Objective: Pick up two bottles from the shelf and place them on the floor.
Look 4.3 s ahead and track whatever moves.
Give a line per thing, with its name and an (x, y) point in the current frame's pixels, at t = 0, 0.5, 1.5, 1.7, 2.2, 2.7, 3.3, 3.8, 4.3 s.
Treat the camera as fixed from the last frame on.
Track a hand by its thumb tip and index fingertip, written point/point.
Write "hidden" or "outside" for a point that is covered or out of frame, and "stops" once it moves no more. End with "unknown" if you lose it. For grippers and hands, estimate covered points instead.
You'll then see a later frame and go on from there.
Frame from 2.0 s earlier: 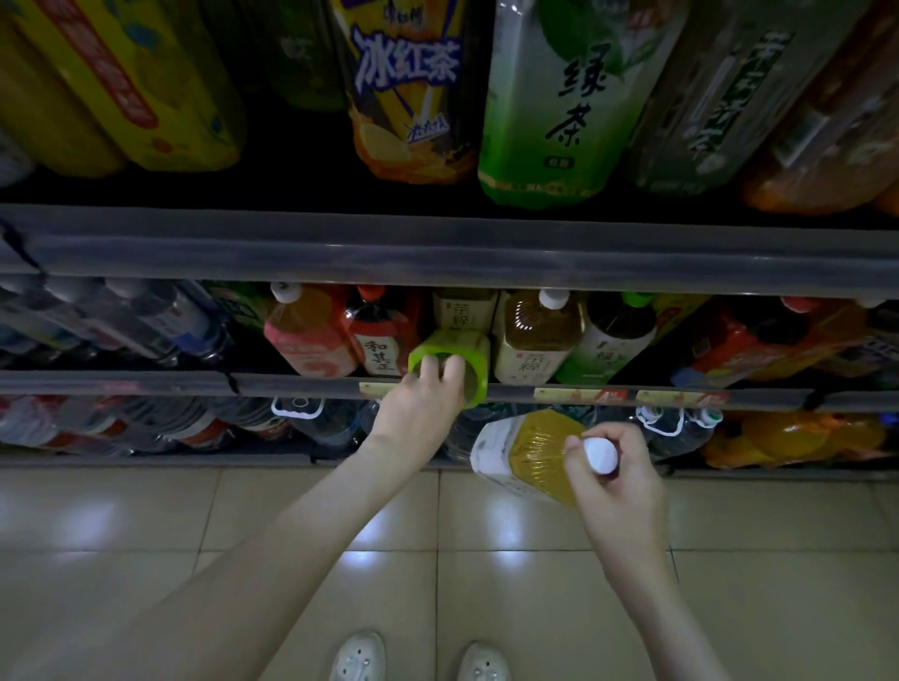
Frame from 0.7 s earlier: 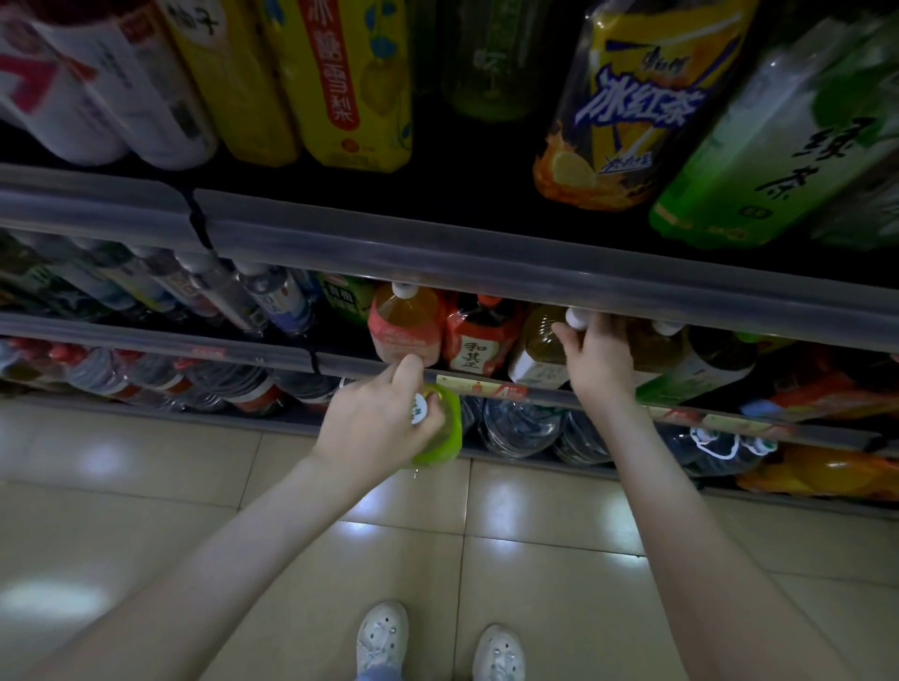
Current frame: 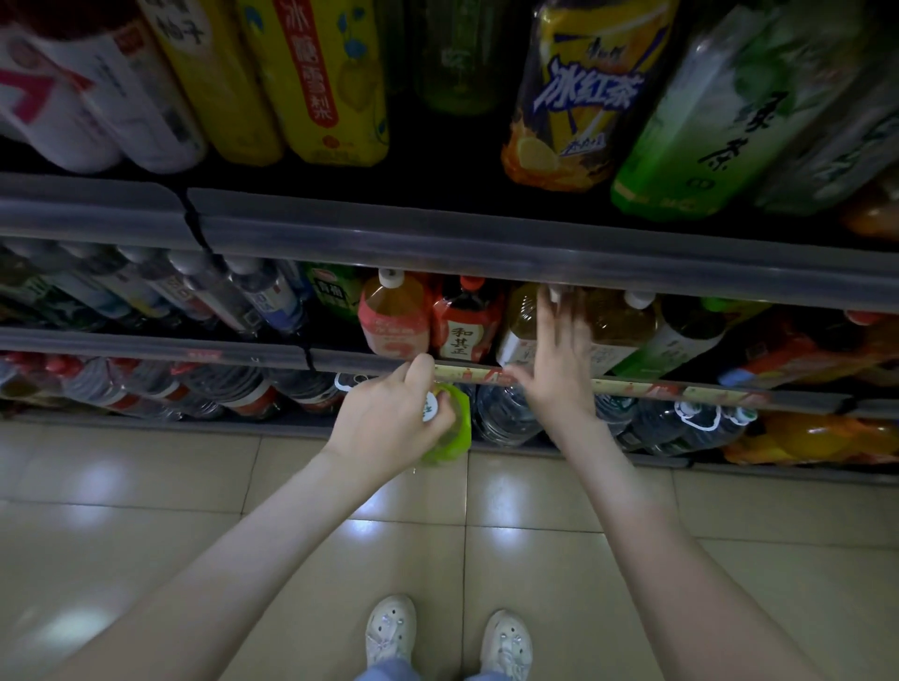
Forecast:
light green bottle with white cap: (442, 421) (459, 399) (474, 122) (447, 127) (456, 94) (468, 35) (440, 84) stops
yellow pear drink bottle with white cap: (320, 77) (320, 77) (320, 77) (320, 77) (320, 77) (338, 1) (331, 138) (512, 259) (852, 463)
left hand: (439, 393)/(414, 395) (561, 253)/(454, 219) (414, 116)/outside (399, 131)/outside (369, 60)/outside (331, 91)/outside (279, 185)/outside (577, 305)/(551, 48) outside
right hand: (504, 361)/(547, 283) (401, 477)/(467, 290) (420, 124)/outside (376, 130)/outside (449, 166)/outside (339, 57)/outside (196, 116)/(186, 0) (539, 70)/(676, 21) outside

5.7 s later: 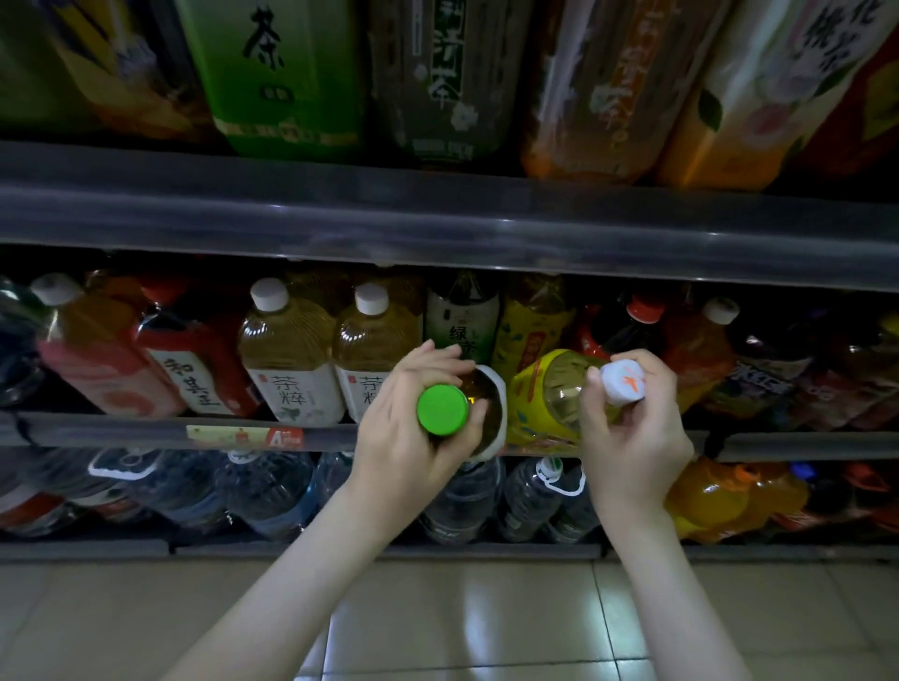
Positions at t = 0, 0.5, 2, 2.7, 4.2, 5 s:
yellow pear drink bottle with white cap: (562, 396) (518, 365) (532, 370) stops
green tea bottle with bright green cap: (461, 411) (333, 427) (478, 365) (474, 346) (456, 373) (456, 373)
red iced tea bottle with red cap: (618, 330) (618, 330) (618, 330) (618, 330) (631, 434) (630, 398)
left hand: (474, 394)/(456, 379) (322, 352)/(306, 353) (498, 306)/(453, 296) (488, 343)/(438, 291) (586, 422)/(587, 357) (620, 390)/(637, 346)
right hand: (597, 368)/(618, 357) (536, 312)/(557, 298) (536, 405)/(562, 314) (453, 422)/(493, 362) (657, 396)/(671, 375) (705, 339)/(726, 325)

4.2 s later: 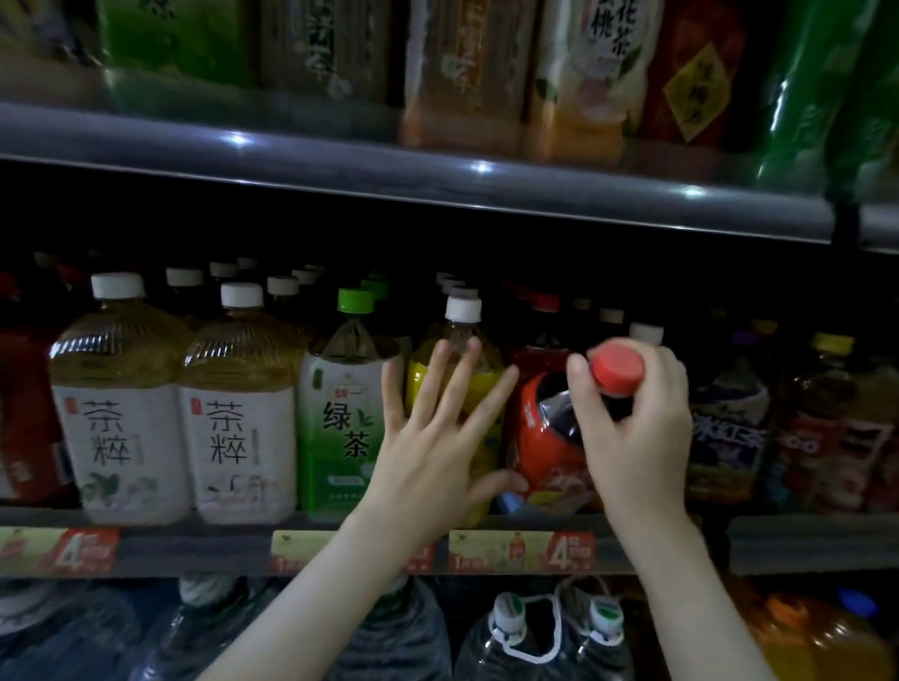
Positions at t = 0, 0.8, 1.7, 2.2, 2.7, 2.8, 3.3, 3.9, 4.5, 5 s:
left hand: (524, 475)/(505, 371) (558, 427)/(560, 360) (387, 404)/(396, 340) (8, 422)/outside outside outside outside outside unknown
right hand: (581, 366)/(597, 361) (635, 359)/(656, 356) (491, 351)/(562, 286) (36, 392)/(80, 311) (2, 435)/outside outside outside unknown

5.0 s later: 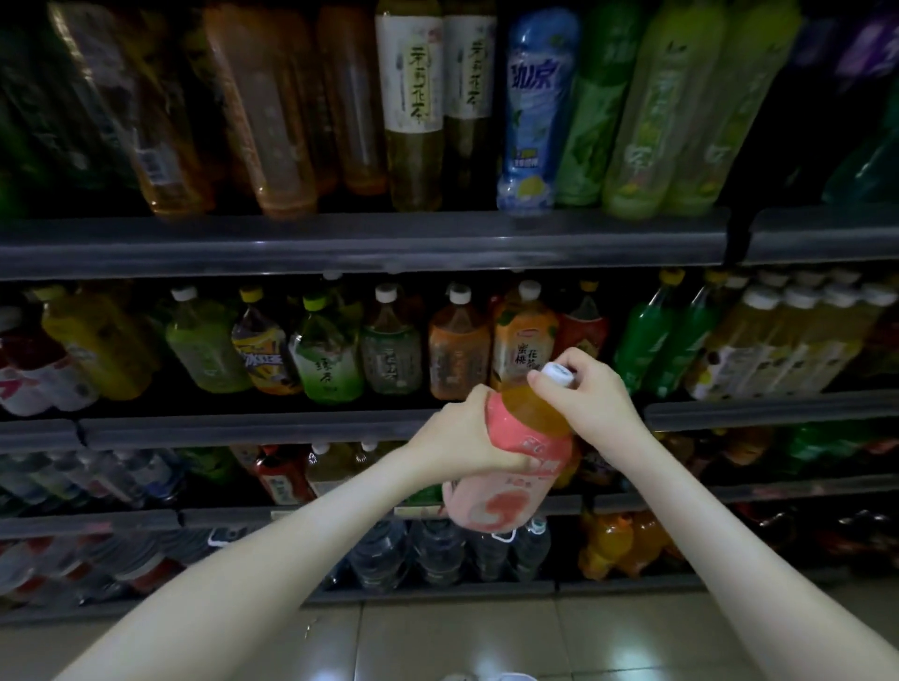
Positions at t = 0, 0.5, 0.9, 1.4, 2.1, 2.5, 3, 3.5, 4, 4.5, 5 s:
pink peach drink bottle: (511, 456) (598, 397) (603, 390) (621, 401) (600, 367) (532, 356) (516, 351) (522, 344) stops
orange and white peach tea bottle: (524, 337) (532, 338) (536, 354) (567, 384) (495, 356) (417, 393) (410, 437) (377, 479) (233, 527) (219, 502) (217, 494)
left hand: (543, 464)/(510, 400) (531, 359)/(509, 298) (540, 341)/(518, 314) (558, 394)/(560, 364) (468, 313)/(478, 286) (395, 359)/(409, 329) (384, 399)/(395, 371) (347, 446)/(357, 415) (174, 519)/(197, 488) (175, 502)/(173, 476) (175, 496)/(173, 474)
right hand: (534, 370)/(560, 388) (623, 345)/(646, 365) (647, 339)/(662, 358) (663, 346)/(677, 365) (639, 316)/(651, 327) (543, 305)/(556, 308) (506, 366)/(510, 310) (460, 384)/(483, 326) (185, 573)/(212, 499) (201, 529)/(226, 486) (205, 514)/(231, 474)

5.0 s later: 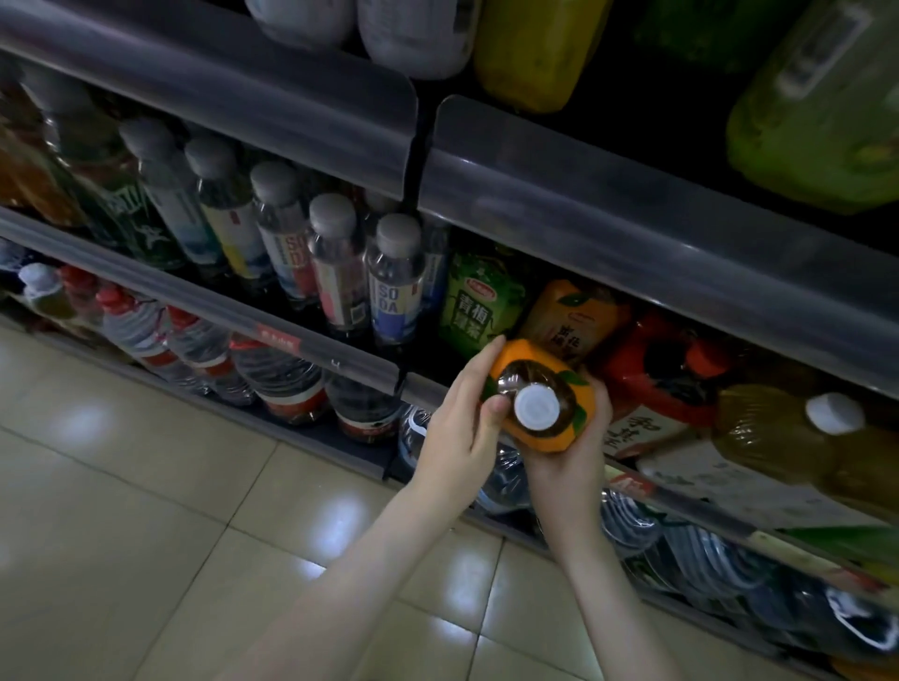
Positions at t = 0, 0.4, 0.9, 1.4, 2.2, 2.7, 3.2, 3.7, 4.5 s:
orange and white peach tea bottle: (538, 397) (565, 351) (564, 351) (566, 373) stops
left hand: (507, 384)/(504, 333) (532, 375)/(524, 306) (527, 418)/(530, 339) outside outside outside outside unknown
right hand: (502, 421)/(575, 370) (549, 389)/(615, 336) (558, 408)/(574, 340) outside unknown

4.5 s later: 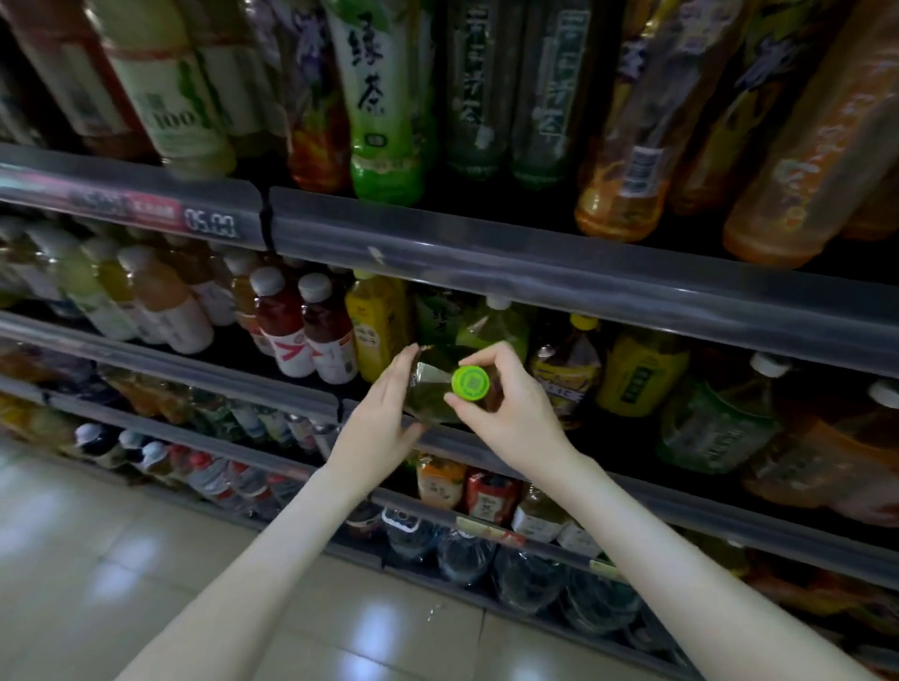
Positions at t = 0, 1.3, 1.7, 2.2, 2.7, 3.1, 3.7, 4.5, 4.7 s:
green tea bottle with lime cap: (449, 385) (431, 344) (421, 328) (430, 344) stops
dark green jasmine tea bottle: (723, 417) (723, 417) (723, 417) (718, 415) (724, 461) (749, 466) (721, 465) (646, 427) (620, 422)
orange-label jasmine tea bottle: (815, 449) (815, 449) (815, 449) (815, 449) (815, 449) (815, 449) (813, 455) (743, 444) (720, 427)
left hand: (423, 418)/(417, 341) (410, 367)/(415, 319) (457, 392)/(450, 330) (683, 448)/(715, 379) (738, 499)/(737, 428) (773, 505)/(762, 413) (724, 509)/(732, 425) (670, 475)/(643, 387) (652, 471)/(618, 380)
right hand: (444, 399)/(462, 372) (483, 383)/(460, 317) (510, 397)/(485, 334) (709, 403)/(768, 355) (746, 464)/(765, 444) (785, 460)/(791, 439) (849, 397)/(870, 388) (763, 405)/(779, 392) (748, 373)/(754, 370)

